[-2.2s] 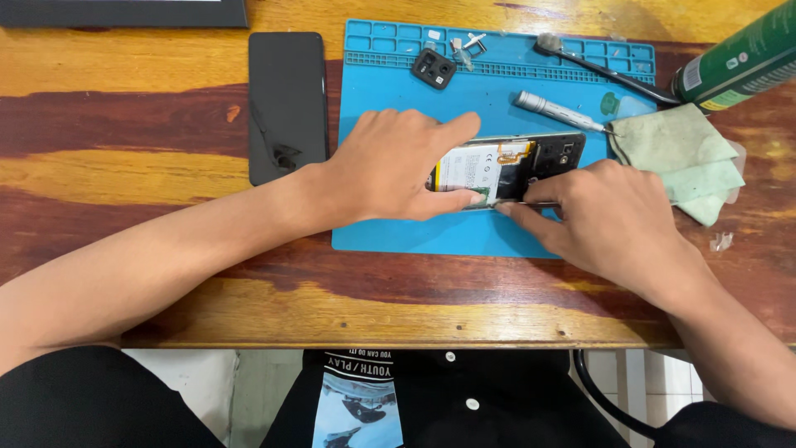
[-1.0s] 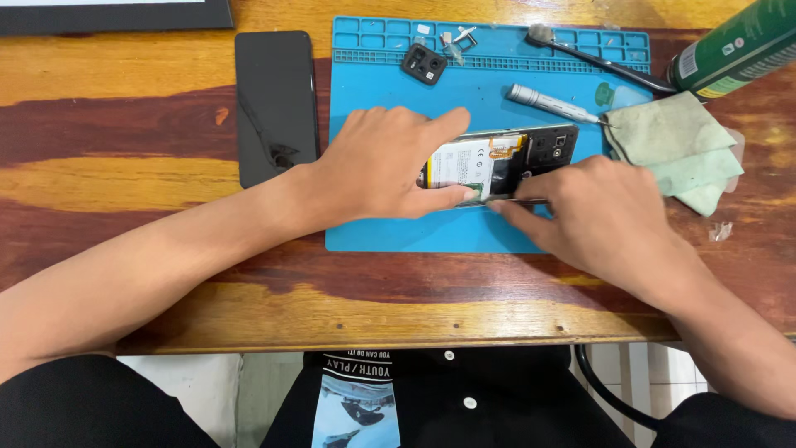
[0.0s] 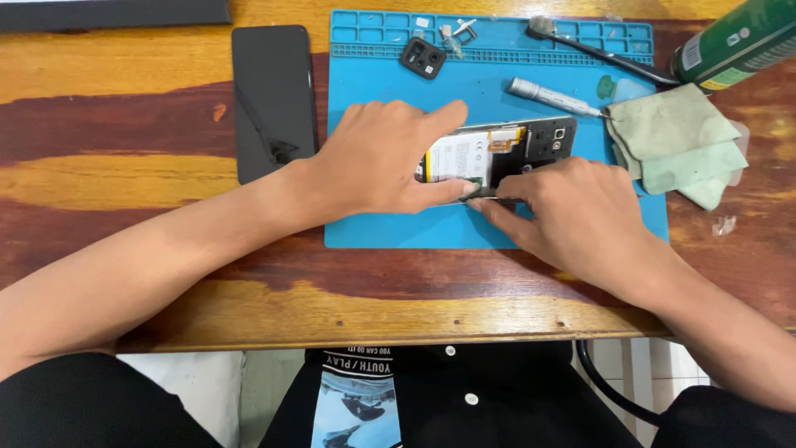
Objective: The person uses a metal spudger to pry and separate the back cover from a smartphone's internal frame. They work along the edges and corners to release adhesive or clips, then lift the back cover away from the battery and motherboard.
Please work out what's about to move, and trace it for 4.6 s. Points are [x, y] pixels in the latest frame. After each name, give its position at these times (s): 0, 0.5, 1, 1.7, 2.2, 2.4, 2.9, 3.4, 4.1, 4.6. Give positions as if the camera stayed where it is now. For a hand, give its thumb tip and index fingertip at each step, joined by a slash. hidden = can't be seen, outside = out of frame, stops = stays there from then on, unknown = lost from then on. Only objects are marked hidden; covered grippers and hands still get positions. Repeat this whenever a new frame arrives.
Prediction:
metal spudger: [512, 202] [541, 197] [568, 192] [553, 194] [595, 184] [604, 181] [593, 185] [599, 182] [590, 184] [565, 192]
right hand: [480, 209]/[496, 198] [507, 207]/[524, 194] [534, 204]/[557, 192] [519, 205]/[540, 191] [558, 201]/[591, 184] [574, 200]/[608, 179] [565, 203]/[593, 183] [568, 202]/[596, 186] [551, 202]/[579, 182] [535, 204]/[567, 191]

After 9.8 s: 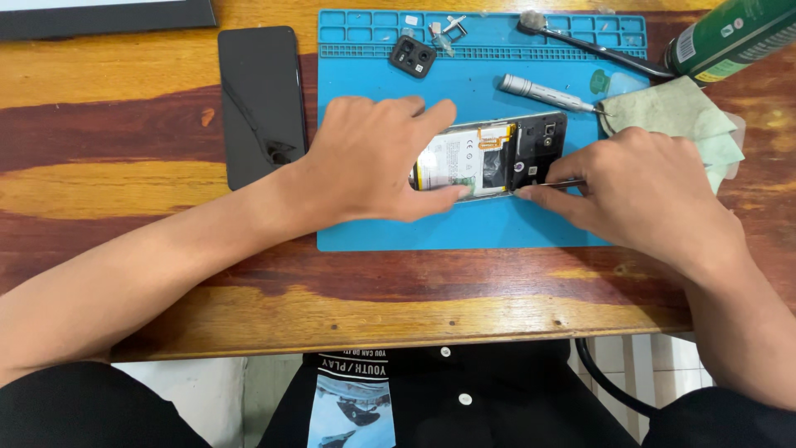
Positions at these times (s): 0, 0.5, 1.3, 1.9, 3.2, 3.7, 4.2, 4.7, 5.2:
metal spudger: [570, 183] [549, 187] [554, 185] [539, 188] [482, 199] [505, 196] [596, 76] [650, 65] [623, 79]
left hand: [459, 194]/[438, 124] [475, 185]/[434, 135] [474, 200]/[428, 136] [467, 186]/[437, 129] [459, 181]/[435, 126] [457, 177]/[438, 123] [457, 187]/[436, 127] [452, 174]/[428, 119] [454, 173]/[454, 104]
right hand: [533, 198]/[560, 185] [520, 201]/[546, 187] [519, 201]/[542, 187] [509, 200]/[532, 186] [464, 208]/[488, 199] [485, 208]/[502, 198] [645, 54]/[623, 50] [685, 48]/[640, 71] [625, 74]/[629, 71]

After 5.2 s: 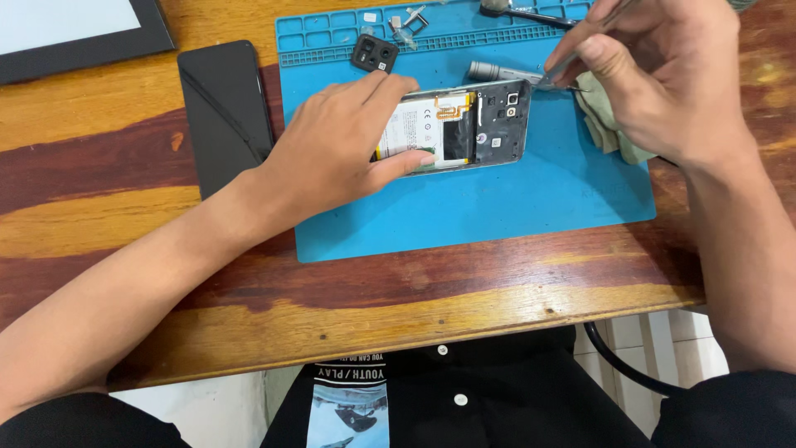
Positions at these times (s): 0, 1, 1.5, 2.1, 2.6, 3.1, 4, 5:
metal spudger: [585, 45] [563, 45] [563, 51] [563, 54] [562, 56] [558, 68] [544, 89] [536, 88]
right hand: [586, 39]/[589, 35] [549, 61]/[563, 60] [546, 64]/[561, 59] [547, 60]/[564, 66] [539, 76]/[554, 77] [537, 100]/[549, 96] [530, 120]/[545, 116] [524, 119]/[537, 111]

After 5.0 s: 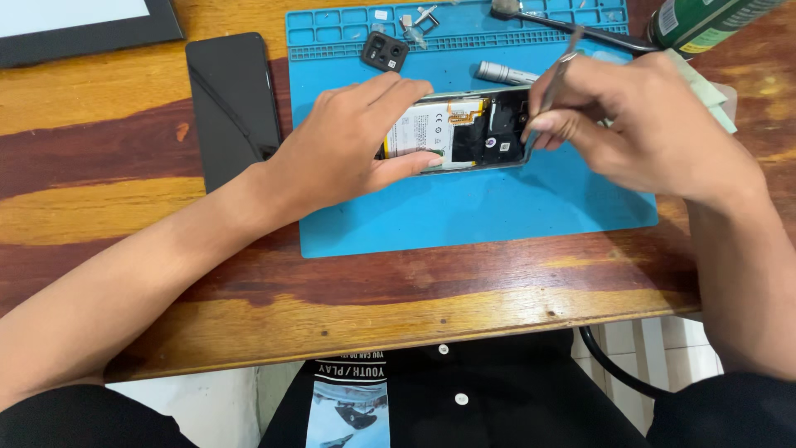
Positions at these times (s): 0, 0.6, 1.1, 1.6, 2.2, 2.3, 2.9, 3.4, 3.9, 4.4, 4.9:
opened smartphone with exposed battery: [453, 133] [457, 131] [455, 132] [454, 128] [455, 129] [456, 127] [477, 98] [442, 74] [506, 124] stops
metal spudger: [553, 90] [561, 90] [680, 31] [598, 77] [642, 39] [641, 47] [650, 43] [551, 114] [601, 66] [689, 98] [513, 49]
left hand: [432, 164]/[426, 92] [435, 163]/[429, 90] [434, 165]/[426, 88] [434, 161]/[425, 78] [442, 151]/[429, 66] [433, 190]/[418, 79] [457, 161]/[421, 108] [464, 152]/[446, 111] [433, 104]/[452, 103] [419, 79]/[461, 93] [418, 80]/[462, 93]
right hand: [540, 120]/[554, 113] [546, 122]/[560, 116] [609, 50]/[619, 45] [585, 68]/[596, 64] [609, 46]/[616, 38] [606, 47]/[615, 36] [611, 38]/[595, 31] [487, 184]/[504, 77] [560, 121]/[540, 86] [635, 91]/[602, 36] [483, 62]/[482, 72]

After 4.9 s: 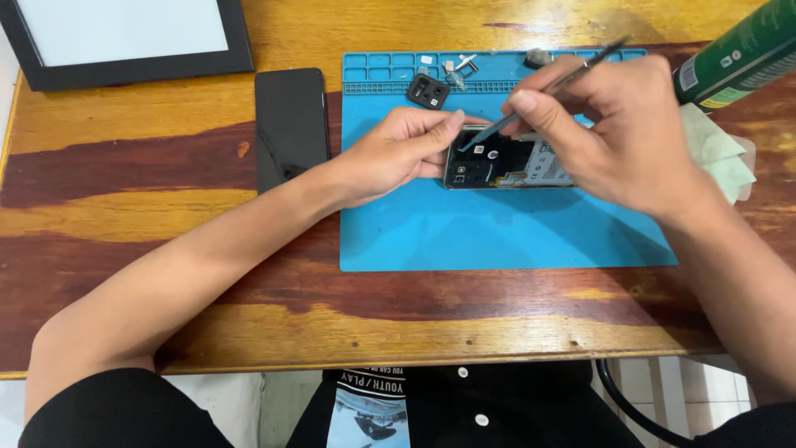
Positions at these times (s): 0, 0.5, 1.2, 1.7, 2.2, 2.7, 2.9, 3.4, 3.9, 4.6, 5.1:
opened smartphone with exposed battery: [529, 158] [517, 170] [530, 164] [523, 165] [494, 177] [482, 180] [487, 180] [489, 179] stops
metal spudger: [542, 95] [512, 109] [544, 94] [514, 87] [471, 110] [462, 125] [468, 127] [470, 130] [476, 124] stops
left hand: [457, 117]/[493, 130] [460, 123]/[489, 142] [461, 123]/[494, 135] [458, 120]/[491, 125] [462, 119]/[474, 149] [460, 121]/[473, 148] [461, 124]/[477, 147] [461, 123]/[479, 142] [461, 121]/[481, 142] [460, 119]/[478, 145] [454, 123]/[475, 143]
right hand: [516, 104]/[514, 112] [489, 117]/[495, 119] [523, 101]/[521, 95] [500, 88]/[499, 97] [467, 112]/[469, 108] [458, 140]/[465, 131] [458, 145]/[457, 133] [465, 146]/[461, 134] [470, 139]/[465, 126] [468, 138]/[467, 128] [471, 138]/[471, 128]

